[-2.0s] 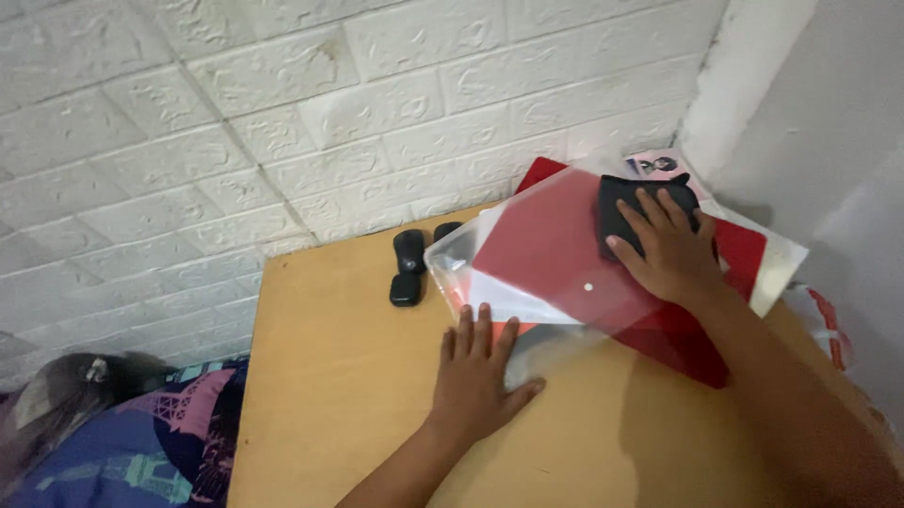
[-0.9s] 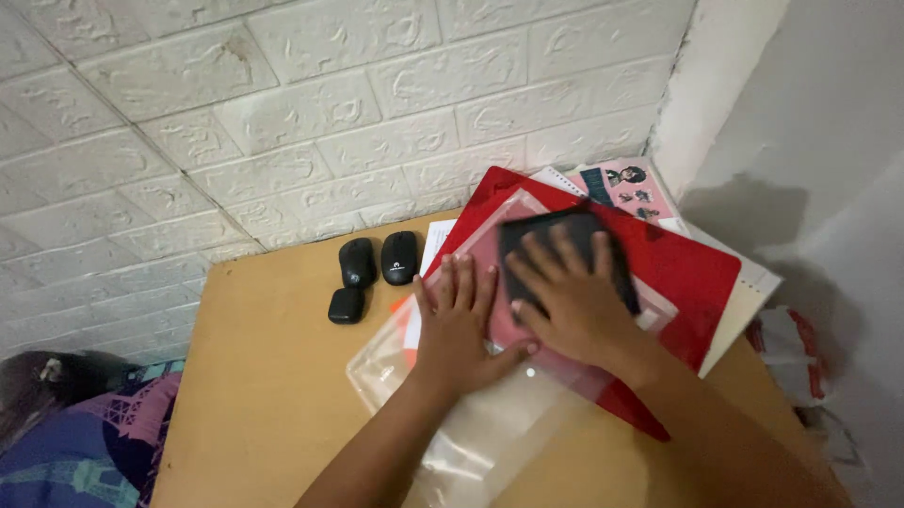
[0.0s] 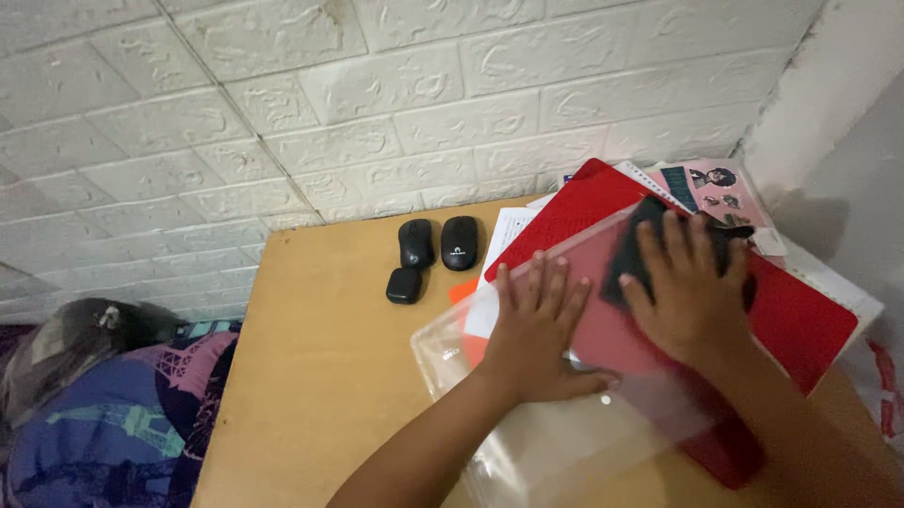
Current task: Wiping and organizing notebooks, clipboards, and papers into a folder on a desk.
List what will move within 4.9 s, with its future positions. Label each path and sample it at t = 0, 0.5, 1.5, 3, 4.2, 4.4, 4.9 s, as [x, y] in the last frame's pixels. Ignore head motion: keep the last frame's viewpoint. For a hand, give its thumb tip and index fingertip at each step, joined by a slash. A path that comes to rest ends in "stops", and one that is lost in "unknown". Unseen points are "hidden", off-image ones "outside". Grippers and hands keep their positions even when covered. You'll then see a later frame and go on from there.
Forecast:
clear plastic envelope folder: [586, 353] [584, 368] [531, 313] [541, 323] [540, 313] [472, 183] [386, 312]
black wiping cloth: [675, 261] [679, 254] [626, 274] [576, 391] outside outside [865, 239]
red translucent clipboard: [678, 313] [678, 313] [607, 279] [605, 301] stops
left hand: [615, 386]/[578, 277] [575, 343]/[562, 273] [441, 232]/[439, 239] [535, 295]/[536, 257] [450, 309]/[463, 266] [310, 237]/[308, 194] [299, 313]/[302, 292]
right hand: [632, 277]/[659, 220] [648, 278]/[657, 226] [583, 330]/[587, 266] [565, 403]/[557, 374] [885, 198]/[901, 193] [877, 201]/[901, 176] [839, 191]/[861, 180]

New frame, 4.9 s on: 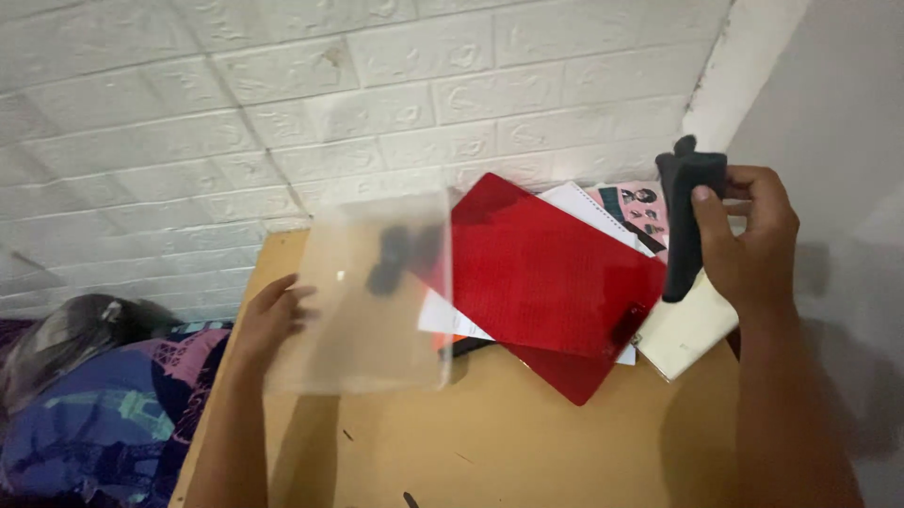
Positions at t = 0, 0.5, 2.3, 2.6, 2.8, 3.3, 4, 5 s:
clear plastic envelope folder: [367, 294] [355, 303] [349, 314] [349, 314] [349, 314] [349, 314] [349, 314] [357, 322]
black wiping cloth: [688, 214] [566, 293] [565, 344] stops
yellow-covered pack of folio paper: [685, 327] [685, 327] hidden [708, 272] [604, 290] [545, 259] [531, 244] [566, 262]
left hand: [293, 294]/[296, 278] [422, 332]/[411, 282] [552, 394]/[541, 304] [497, 305]/[474, 237] [480, 301]/[487, 281] [458, 283]/[466, 282] [458, 274]/[475, 260] [357, 319]/[320, 287]
right hand: [703, 191]/[719, 184] [531, 304]/[536, 285] unknown

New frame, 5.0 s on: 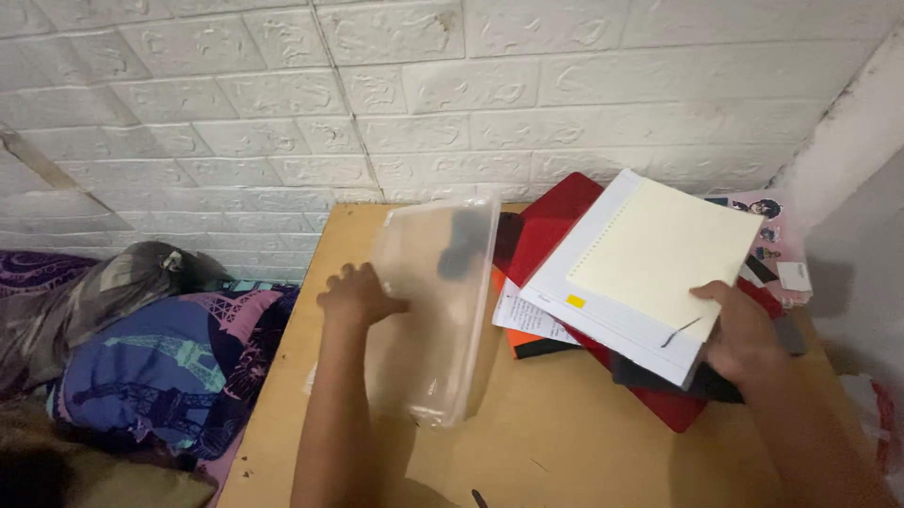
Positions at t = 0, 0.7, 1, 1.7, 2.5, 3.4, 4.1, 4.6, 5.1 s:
clear plastic envelope folder: [420, 308] [448, 279] [506, 261] [648, 209] [662, 336] [571, 421] [546, 339] [557, 334] [557, 334]
yellow-covered pack of folio paper: [647, 271] [682, 261] [829, 203] outside outside [622, 282] [704, 261] [759, 228] [769, 197]
left hand: [416, 304]/[379, 266] [361, 261]/[360, 239] [419, 250]/[424, 227] [532, 162]/[537, 128] [650, 208]/[660, 181] [601, 334]/[620, 282] [576, 359]/[610, 290] [598, 292]/[583, 322] [595, 282]/[598, 273]
right hand: [697, 290]/[690, 280] [725, 280]/[717, 267] [876, 263]/[860, 251] outside outside [705, 290]/[668, 275] [768, 285]/[773, 262] [812, 266]/[806, 230] [817, 258]/[817, 215]

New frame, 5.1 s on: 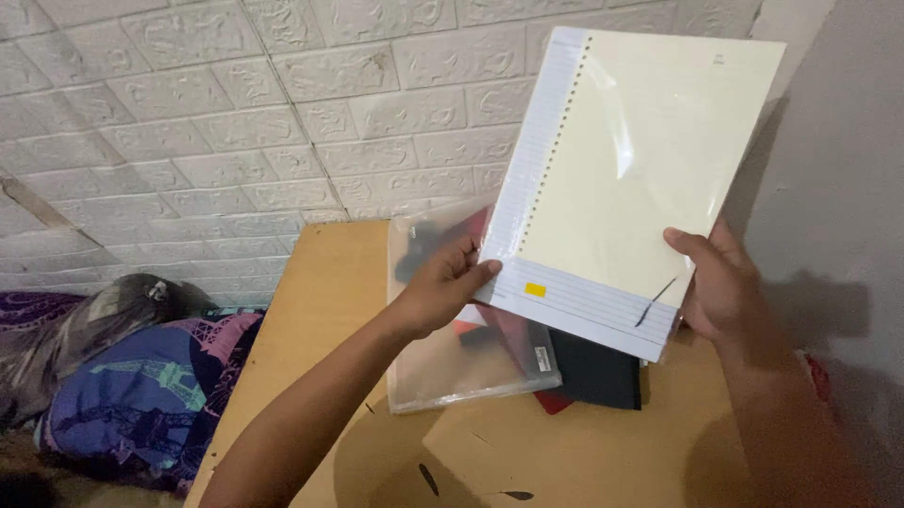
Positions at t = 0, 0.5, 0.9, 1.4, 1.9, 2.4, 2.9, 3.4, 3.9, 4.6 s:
yellow-covered pack of folio paper: [629, 186] [586, 237] [569, 251] [588, 189] [592, 234] [561, 313] [548, 320] [548, 344] [548, 342] [535, 342]
left hand: [496, 267]/[504, 260] [482, 263]/[476, 215] [481, 319]/[496, 268] [475, 192]/[490, 165] [437, 238]/[464, 206] [442, 239]/[450, 209] [471, 239]/[479, 239] [474, 255]/[488, 250] [468, 251]/[488, 246] [461, 253]/[476, 254]
right hand: [671, 234]/[679, 201] [634, 247]/[624, 217] [627, 253]/[614, 228] [722, 224]/[648, 192] [699, 257]/[665, 240] [702, 251]/[676, 271] [622, 248]/[610, 267] [610, 257]/[599, 271] [614, 259]/[600, 273] [592, 295]/[584, 288]

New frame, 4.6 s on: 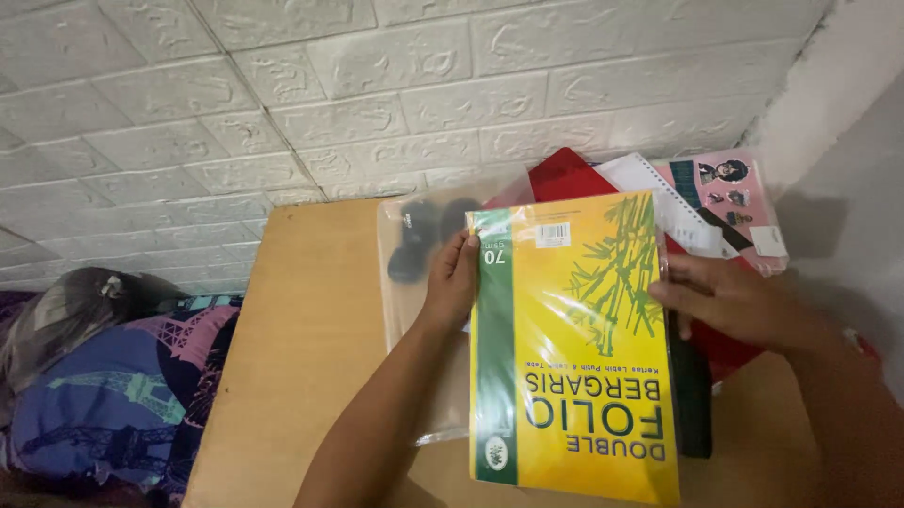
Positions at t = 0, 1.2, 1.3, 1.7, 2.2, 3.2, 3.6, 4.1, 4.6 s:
clear plastic envelope folder: [438, 303] [466, 317] [466, 317] [466, 318] [464, 324] [457, 319] [453, 318] [451, 318] [455, 307]
yellow-covered pack of folio paper: [572, 343] [711, 213] [712, 212] [714, 214] [715, 219] [679, 301] [671, 303] [657, 296] [642, 301]
left hand: [475, 238]/[492, 236] [506, 291]/[475, 273] [506, 296]/[480, 275] [508, 301]/[483, 272] [524, 311]/[559, 266] [530, 376]/[550, 303] [535, 362]/[520, 321] [528, 355]/[512, 329] [512, 327]/[498, 324]
right hand: [645, 287]/[628, 274] [810, 194]/[791, 167] [812, 196]/[797, 146] [819, 192]/[807, 153] [820, 195]/[802, 166] [737, 240]/[724, 234] [728, 242]/[718, 225] [719, 238]/[708, 228] [697, 248]/[692, 220]

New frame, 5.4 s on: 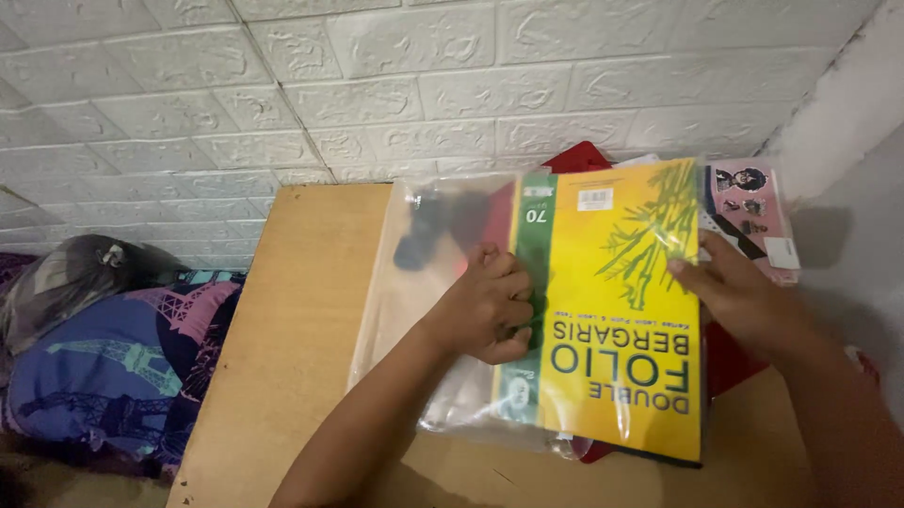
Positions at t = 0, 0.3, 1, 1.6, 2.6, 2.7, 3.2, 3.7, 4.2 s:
yellow-covered pack of folio paper: [605, 308] [590, 312] [586, 313] [588, 320] [591, 318] [595, 317] [587, 318] [539, 311] [503, 305]
left hand: [523, 337]/[505, 326] [528, 343]/[516, 329] [532, 344]/[529, 322] [527, 349]/[516, 325] [530, 344]/[518, 321] [531, 347]/[517, 324] [532, 346]/[514, 325] [543, 346]/[522, 327] [546, 346]/[524, 325]
right hand: [673, 267]/[667, 249] [663, 267]/[664, 247] [546, 271]/[559, 219] [613, 263]/[642, 221] [688, 278]/[703, 240] [686, 269]/[707, 233] [651, 288]/[671, 256] [589, 278]/[605, 248] [571, 272]/[578, 253]

